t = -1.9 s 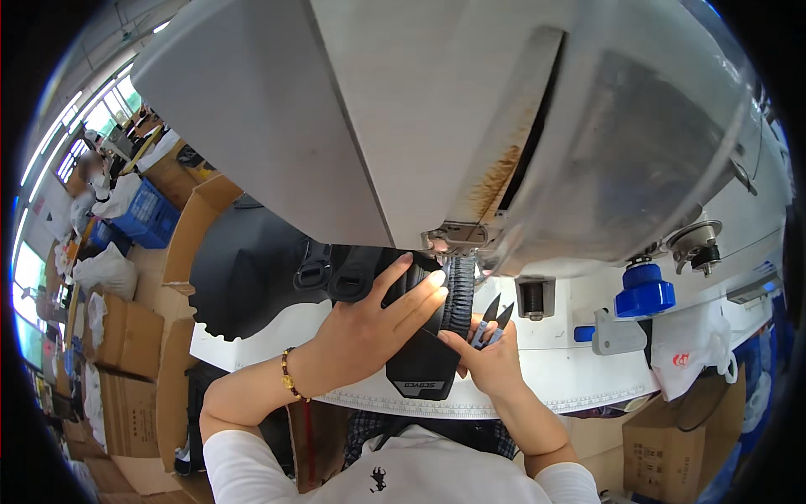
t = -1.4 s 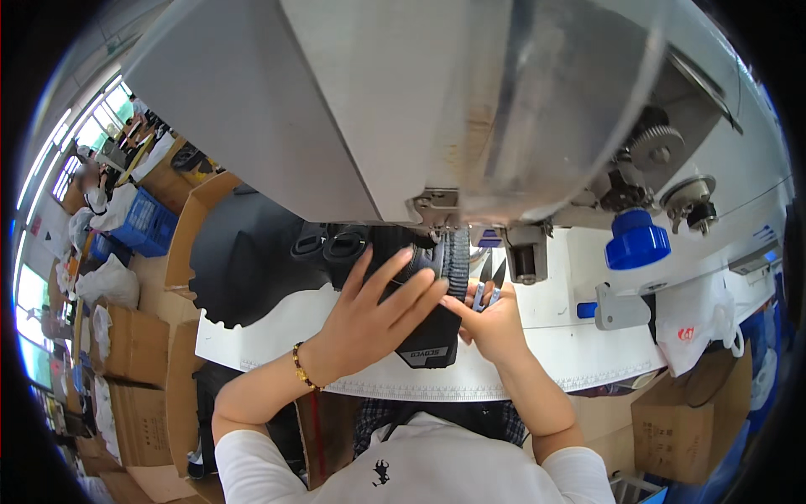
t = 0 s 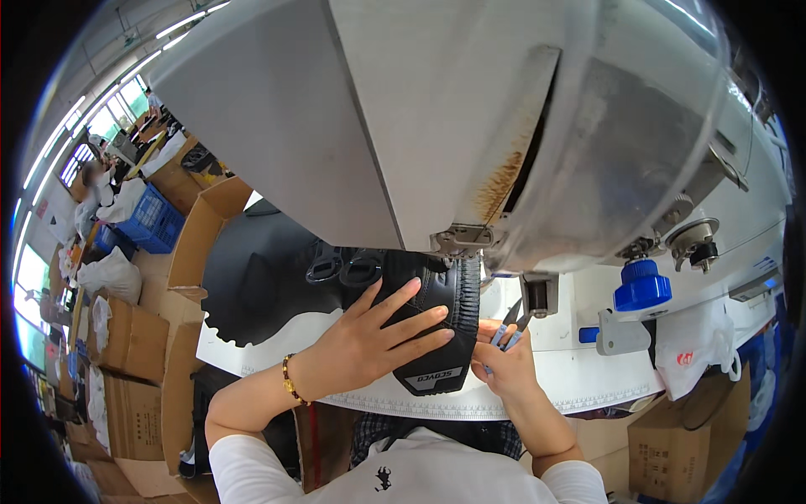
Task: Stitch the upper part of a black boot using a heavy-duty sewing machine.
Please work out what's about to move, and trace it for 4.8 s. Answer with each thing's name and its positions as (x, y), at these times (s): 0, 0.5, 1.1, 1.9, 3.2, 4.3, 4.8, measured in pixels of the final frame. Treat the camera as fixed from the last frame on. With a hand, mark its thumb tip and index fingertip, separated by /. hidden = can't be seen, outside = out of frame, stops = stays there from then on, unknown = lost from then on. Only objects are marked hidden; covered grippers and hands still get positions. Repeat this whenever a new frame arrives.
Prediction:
black boot upper: (338, 280) (341, 272) (339, 271) (339, 269) (331, 252) (406, 262) (458, 269)
blue-handled thread snips: (506, 333) (505, 325) (509, 306) (504, 302) (507, 296) (508, 299) (500, 310)
left hand: (398, 348)/(448, 334) (400, 333)/(448, 320) (407, 323)/(450, 300) (410, 319)/(454, 303) (411, 284)/(449, 277) (388, 243)/(394, 228) (419, 288)/(434, 273)
right hand: (469, 347)/(471, 343) (472, 333)/(464, 315) (477, 310)/(470, 300) (477, 298)/(476, 305) (468, 282)/(476, 299) (507, 289)/(499, 275) (519, 294)/(499, 277)

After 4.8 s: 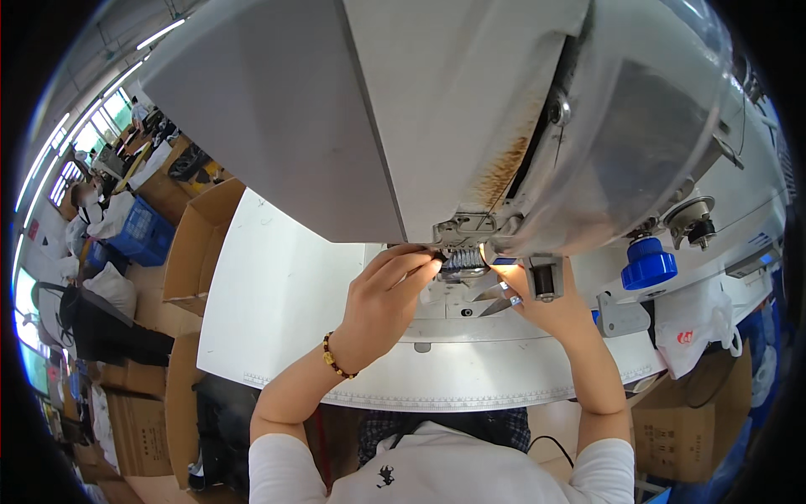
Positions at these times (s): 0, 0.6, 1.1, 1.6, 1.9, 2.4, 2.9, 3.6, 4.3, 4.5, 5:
black boot upper: (456, 261) (427, 257) (446, 255) (432, 250) (414, 256) (322, 262) (305, 275) (314, 260) (323, 280) stops
blue-handled thread snips: (500, 299) (505, 288) (506, 281) hidden hidden hidden hidden hidden (487, 294) stops
left hand: (418, 281)/(433, 266) (434, 289)/(445, 275) (424, 288)/(445, 274) (425, 277)/(440, 266) (403, 265)/(408, 246) (419, 286)/(430, 273) (403, 292)/(429, 279) (398, 290)/(431, 280) (424, 301)/(442, 282) (424, 304)/(439, 283) (417, 301)/(436, 282)
right hand: (518, 282)/(497, 266) (507, 281)/(503, 267) (500, 286)/(495, 265) (502, 272)/(497, 257) (489, 260)/(484, 241) (493, 294)/(505, 272) (481, 289)/(485, 286) (470, 284)/(490, 280) (461, 299)/(460, 306) (452, 294)/(445, 302) (462, 288)/(458, 299)

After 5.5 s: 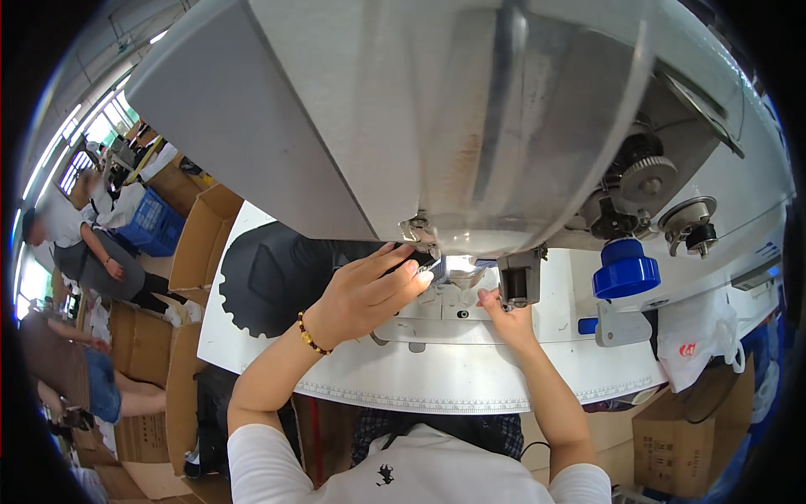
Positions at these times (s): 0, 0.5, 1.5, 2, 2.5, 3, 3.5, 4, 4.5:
black boot upper: (315, 267) (307, 264) (296, 361) (317, 377) (317, 372) (325, 364) (337, 370) (350, 377) (359, 351)
blue-handled thread snips: (504, 304) (501, 303) (495, 303) (492, 305) (493, 308) (495, 307) (490, 303) (491, 304) (429, 304)
left hand: (410, 290)/(425, 279) (409, 276)/(424, 266) (390, 295)/(412, 277) (399, 311)/(420, 296) (403, 302)/(417, 287) (406, 285)/(417, 270) (410, 281)/(411, 272) (401, 284)/(405, 255) (336, 198)/(336, 178)
right hand: (483, 295)/(486, 306) (487, 291)/(491, 303) (478, 295)/(488, 310) (476, 299)/(488, 316) (476, 302)/(489, 318) (478, 300)/(490, 317) (475, 300)/(488, 314) (472, 296)/(472, 304) (392, 305)/(417, 314)

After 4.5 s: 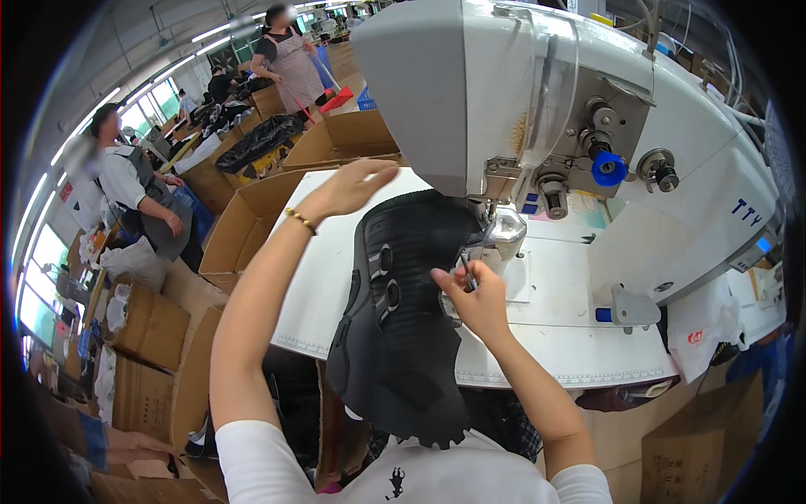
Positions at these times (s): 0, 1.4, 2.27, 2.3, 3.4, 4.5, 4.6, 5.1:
black boot upper: (403, 315) (440, 335) (520, 337) (519, 335) (535, 324) (508, 341) (504, 345) (492, 347)
blue-handled thread snips: (469, 275) (485, 286) (523, 267) (523, 271) (537, 271) (522, 278) (520, 277) (522, 258)
left hand: (400, 178)/(396, 167) (457, 221)/(460, 205) (461, 239)/(461, 240) (461, 240)/(463, 241) (466, 246)/(468, 247) (464, 230)/(466, 217) (463, 230)/(465, 216) (462, 215)/(467, 203)
right hand: (438, 272)/(457, 284) (460, 276)/(469, 307) (501, 277)/(527, 294) (502, 284)/(529, 297) (518, 283)/(518, 283) (505, 277)/(500, 281) (502, 274)/(497, 280) (497, 259)/(508, 286)

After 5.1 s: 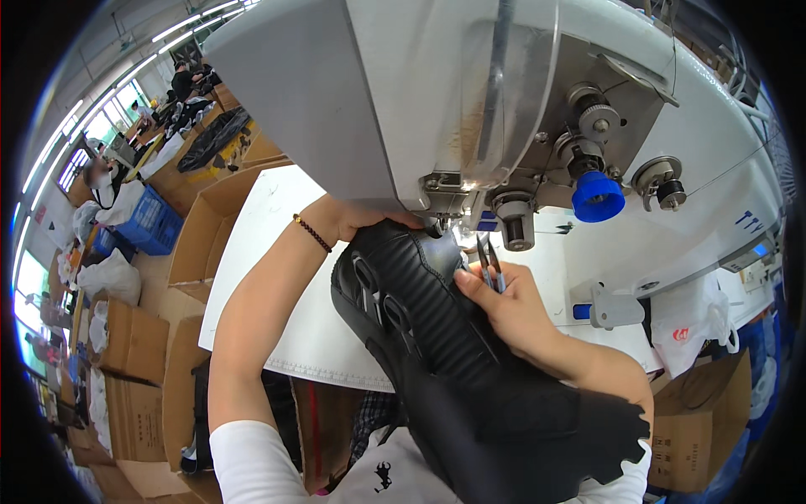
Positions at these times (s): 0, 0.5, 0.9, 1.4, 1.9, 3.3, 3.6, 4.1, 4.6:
black boot upper: (460, 365) (437, 351) (428, 347) (412, 347) (409, 340) (418, 337) (428, 335) (426, 334) (405, 334)
blue-handled thread snips: (491, 270) (474, 297) (469, 299) (462, 304) (463, 298) (468, 287) (478, 279) (478, 277) (470, 285)
left hand: (423, 220)/(429, 203) (417, 238)/(405, 197) (414, 235)/(404, 194) (410, 338)/(369, 258) (386, 319)/(365, 256) (387, 290)/(362, 221) (401, 299)/(370, 233) (394, 288)/(364, 218) (379, 264)/(369, 199)
right hand: (463, 272)/(475, 301) (453, 286)/(462, 297) (448, 283)/(454, 298) (442, 283)/(443, 297) (438, 278)/(440, 298) (443, 271)/(452, 293) (453, 265)/(459, 285) (451, 265)/(448, 281) (442, 268)/(454, 301)

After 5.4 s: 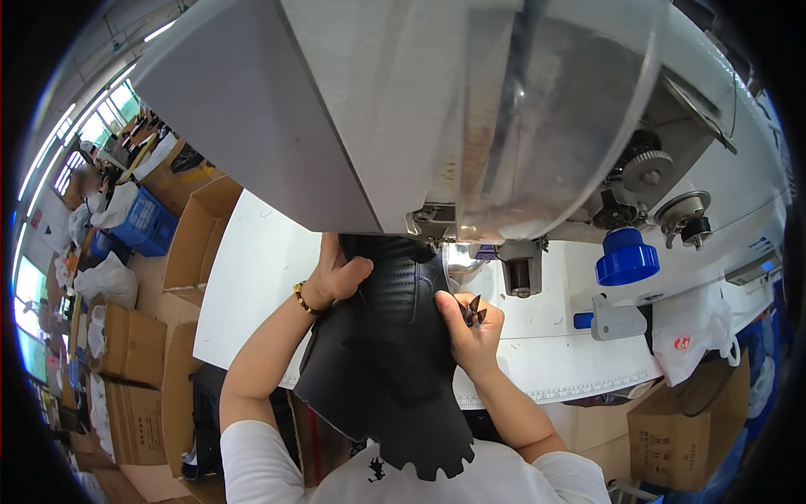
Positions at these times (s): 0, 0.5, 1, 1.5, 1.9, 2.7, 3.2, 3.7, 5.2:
black boot upper: (388, 343) (379, 331) (366, 313) (349, 309) (349, 304) (344, 276) (338, 258) (339, 257) (221, 293)
blue-handled thread snips: (472, 314) (471, 302) (474, 288) (457, 310) (463, 306) (449, 305) (444, 294) (449, 295) (306, 240)
left hand: (359, 266)/(363, 208) (371, 236)/(371, 234) (377, 174)/(374, 163) (342, 398)/(313, 369) (384, 355)/(383, 342) (358, 318)/(364, 308) (351, 280)/(358, 277) (355, 287)/(360, 280) (217, 348)/(226, 334)
right hand: (442, 295)/(443, 315) (437, 282)/(447, 311) (436, 266)/(448, 300) (430, 285)/(438, 324) (431, 283)/(439, 320) (421, 288)/(414, 313) (415, 278)/(420, 309) (419, 278)/(418, 302) (272, 255)/(276, 239)

